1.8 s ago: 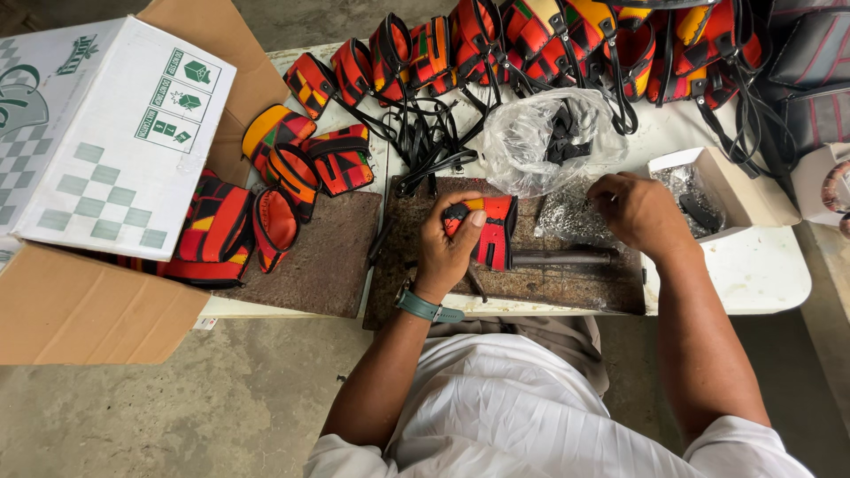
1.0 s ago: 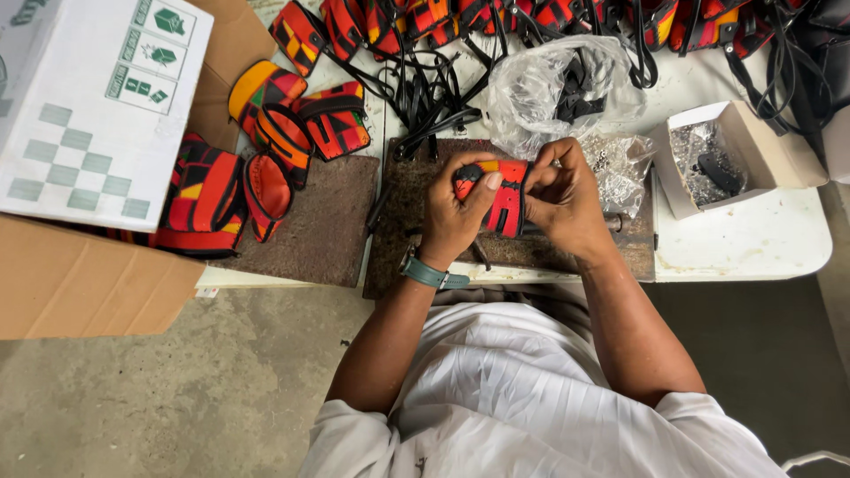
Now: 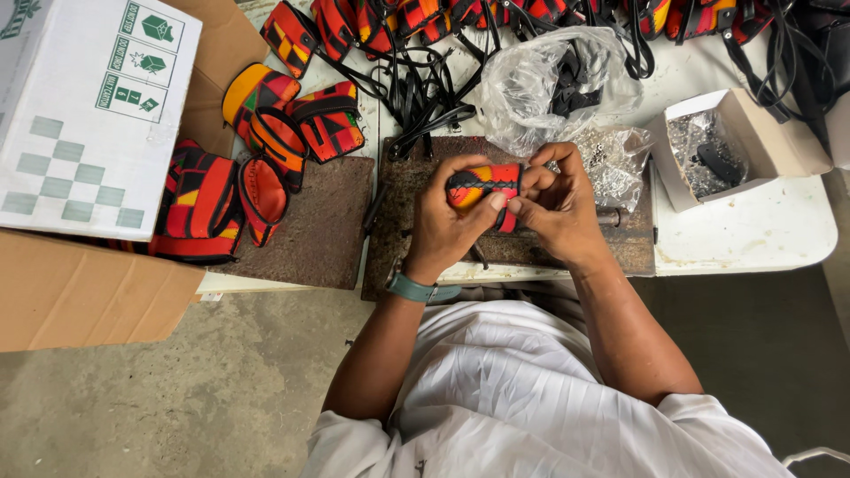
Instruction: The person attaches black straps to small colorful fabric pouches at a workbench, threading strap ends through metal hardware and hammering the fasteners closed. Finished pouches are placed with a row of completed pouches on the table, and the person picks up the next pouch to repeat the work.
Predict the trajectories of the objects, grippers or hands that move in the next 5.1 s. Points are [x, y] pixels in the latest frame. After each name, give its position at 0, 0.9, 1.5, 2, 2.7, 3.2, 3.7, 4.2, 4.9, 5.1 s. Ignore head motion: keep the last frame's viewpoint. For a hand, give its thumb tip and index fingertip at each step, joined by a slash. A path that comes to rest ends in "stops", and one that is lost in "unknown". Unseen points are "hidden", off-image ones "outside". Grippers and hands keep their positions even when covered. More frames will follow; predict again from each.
red patterned fabric pouch: [486, 193] [518, 206] [520, 205] [484, 200] [502, 206] [501, 207] [516, 208] [516, 189] [468, 206] [468, 206]
left hand: [498, 198]/[484, 165] [522, 209]/[506, 175] [523, 192]/[508, 167] [476, 178]/[465, 160] [500, 193]/[486, 169] [498, 194]/[479, 173] [525, 220]/[496, 193] [416, 137]/[407, 122] [451, 115]/[442, 121] [457, 145]/[435, 112]
right hand: [511, 202]/[536, 160] [619, 162]/[611, 147] [602, 172]/[606, 157] [617, 161]/[629, 149] [524, 183]/[540, 179] [523, 188]/[544, 183] [538, 202]/[561, 185] [550, 217]/[560, 198] [501, 223]/[498, 178] [505, 224]/[499, 167]

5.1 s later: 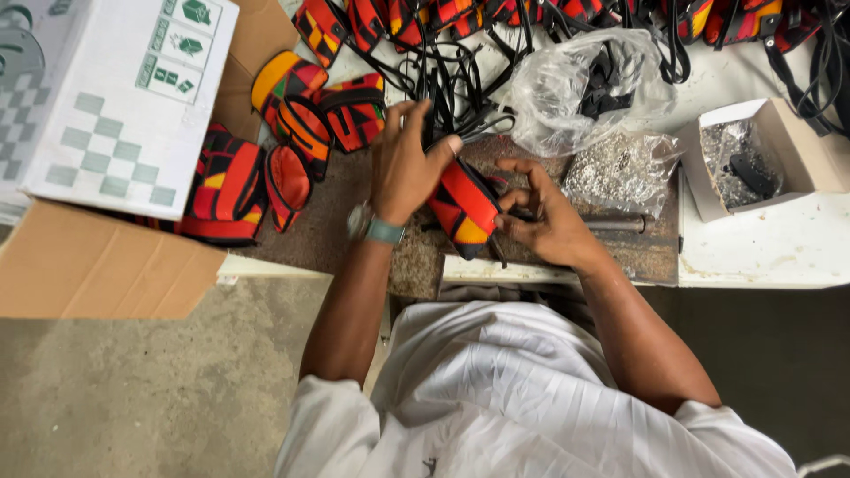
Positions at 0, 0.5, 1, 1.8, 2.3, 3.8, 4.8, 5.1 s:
red patterned fabric pouch: [464, 206] [456, 213] [446, 219] [451, 204] stops
black wrist strap with metal ring: hidden hidden [475, 123] [498, 89] [568, 82] [518, 230] [497, 210] [504, 223]
small black leather tab: hidden hidden hidden hidden hidden hidden [569, 170] [551, 172]
left hand: [458, 144]/[438, 110] [450, 248]/[447, 227] [460, 254]/[453, 245] [460, 143]/[438, 101] [466, 130]/[458, 135] [530, 237]/[524, 219] [511, 165]/[519, 157] [519, 180]/[525, 171]
right hand: [502, 226]/[499, 169] [495, 159]/[500, 143] [447, 160]/[431, 150] [533, 63]/[547, 39] [632, 42]/[652, 25] [547, 228]/[545, 207] [597, 159]/[583, 140] [579, 164]/[579, 150]

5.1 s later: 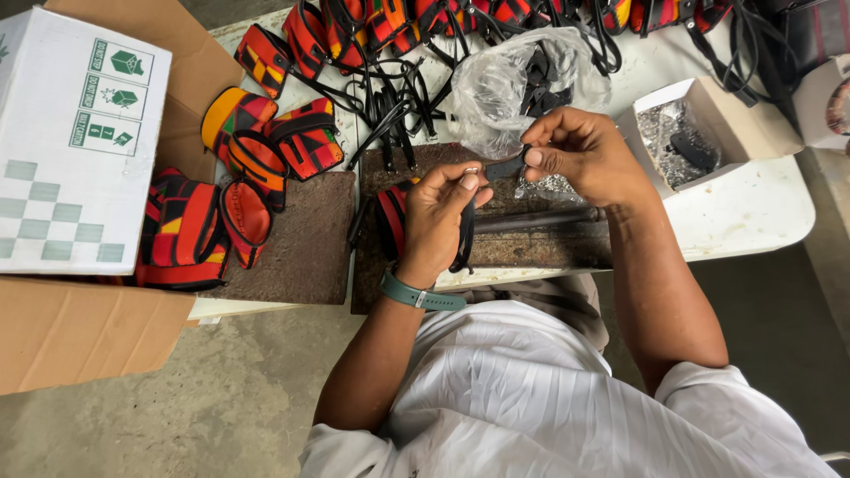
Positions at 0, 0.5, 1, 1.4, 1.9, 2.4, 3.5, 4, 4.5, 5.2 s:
black wrist strap with metal ring: [467, 223] [463, 230] [472, 245] [472, 249] [469, 279] [453, 294] [443, 298] [459, 310] [479, 295] [567, 229]
small black leather tab: [505, 167] [496, 185] [493, 202] [489, 209] [492, 246] [486, 247] [474, 252] [477, 262] [494, 245] [632, 181]
left hand: [475, 179]/[480, 170] [468, 186]/[468, 175] [465, 200]/[474, 184] [467, 210]/[476, 199] [483, 259]/[484, 238] [482, 260]/[479, 242] [464, 262]/[463, 241] [473, 277]/[470, 253] [479, 255]/[479, 231] [602, 190]/[605, 169]
right hand: [530, 156]/[528, 143] [501, 203]/[505, 183] [509, 216]/[515, 204] [501, 222]/[504, 210] [502, 257]/[513, 247] [492, 254]/[507, 252] [492, 265]/[499, 249] [490, 275]/[505, 268] [521, 262]/[527, 255] [716, 82]/[758, 43]

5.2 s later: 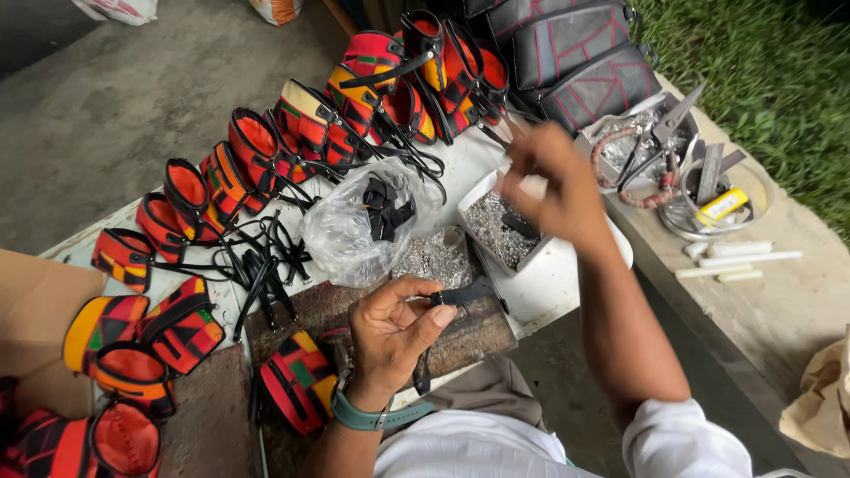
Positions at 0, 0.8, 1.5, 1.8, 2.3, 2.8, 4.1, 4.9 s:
red patterned fabric pouch: [300, 381] [300, 381] [300, 381] [300, 381] [300, 381] [300, 381] [321, 349] [324, 359]
black wrist strap with metal ring: [424, 358] [349, 320] [323, 412] [330, 426] [341, 450] hidden [419, 387] [411, 405]
small black leather tab: [464, 293] [369, 267] [383, 315] [371, 346] [365, 392] [359, 392] [368, 338] [355, 377]
left hand: [441, 311]/[438, 290] [350, 285]/[347, 268] [371, 330]/[359, 305] [372, 360]/[363, 338] [371, 407]/[355, 381] [382, 396]/[369, 373] [304, 366]/[317, 369] [340, 394]/[342, 384]
right hand: [497, 186]/[510, 154] [492, 26]/[495, 25] [383, 336]/[382, 309] [386, 349]/[388, 337] [384, 399]/[386, 384] [379, 402]/[371, 390] [370, 333]/[365, 324] [359, 373]/[369, 352]

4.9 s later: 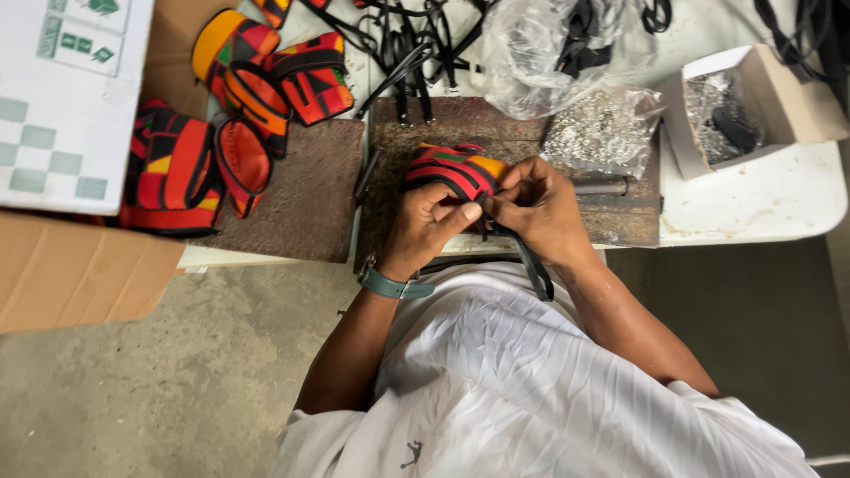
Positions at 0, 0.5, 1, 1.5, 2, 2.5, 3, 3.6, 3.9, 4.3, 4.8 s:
red patterned fabric pouch: [454, 175] [445, 167] [474, 129] [479, 130] [477, 123] [485, 124] [497, 117] [486, 114] [473, 150] [487, 205] [437, 282]
black wrist strap with metal ring: [525, 255] [486, 248] [494, 228] [503, 214] [504, 209] [503, 213] [541, 203] [546, 216] [522, 239] [483, 291] [372, 325]
small black leather tab: [486, 203] [447, 203] [462, 156] [472, 157] [469, 155] [475, 160] [518, 155] [530, 184] [518, 198] [482, 199] [444, 262]
dark metal rivet punch: [368, 177] [368, 177] [368, 177] [368, 177] [368, 177] [368, 177] [368, 177] [368, 177] [368, 177] [368, 177] [349, 158]
left hand: [471, 209]/[474, 202] [445, 179]/[450, 168] [456, 126]/[464, 122] [464, 135]/[471, 129] [461, 137]/[469, 131] [470, 135]/[477, 127] [507, 150]/[507, 163] [527, 175]/[525, 164] [520, 184]/[517, 191] [464, 179]/[476, 184] [410, 182]/[399, 184]
right hand: [487, 203]/[506, 187] [713, 108]/[709, 113] [705, 130]/[727, 124] [710, 127]/[723, 125] [731, 113]/[737, 104] [718, 100]/[723, 97] [526, 158]/[567, 141] [541, 173]/[569, 133] [519, 188]/[539, 145] [546, 252]/[533, 216] [468, 328]/[467, 307]

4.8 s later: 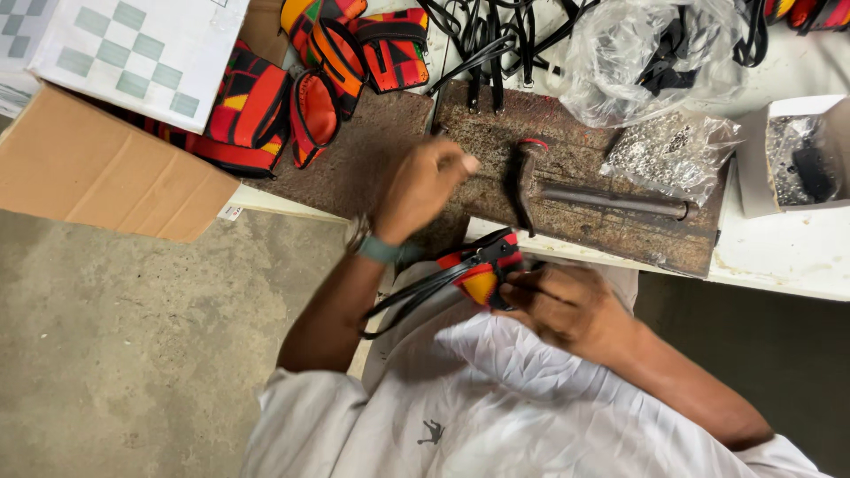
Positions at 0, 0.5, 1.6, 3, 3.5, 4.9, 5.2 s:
red patterned fabric pouch: [483, 267] [441, 252] [448, 254] [454, 251] [453, 249] [445, 244] [445, 243]
black wrist strap with metal ring: [412, 296] [380, 257] [359, 250] [357, 243] stops
small black leather tab: [494, 250] [451, 236] hidden hidden hidden hidden hidden
claw hammer: [598, 198] [598, 198] [598, 198] [590, 172] [572, 203] outside [554, 132]
dark metal rivet punch: [416, 130] [401, 110] [434, 221] [444, 230] [433, 230] [436, 224] [437, 223]
left hand: [468, 170]/[455, 170] [408, 127]/[399, 119] [449, 233]/[445, 220] [454, 239]/[450, 227] [449, 234]/[447, 223] stops
right hand: [504, 319]/[509, 298] [459, 278]/[460, 261] [469, 289]/[463, 252] [581, 188]/[582, 179] [452, 283]/[455, 256] [766, 64]/[810, 63] [547, 171]/[554, 147]

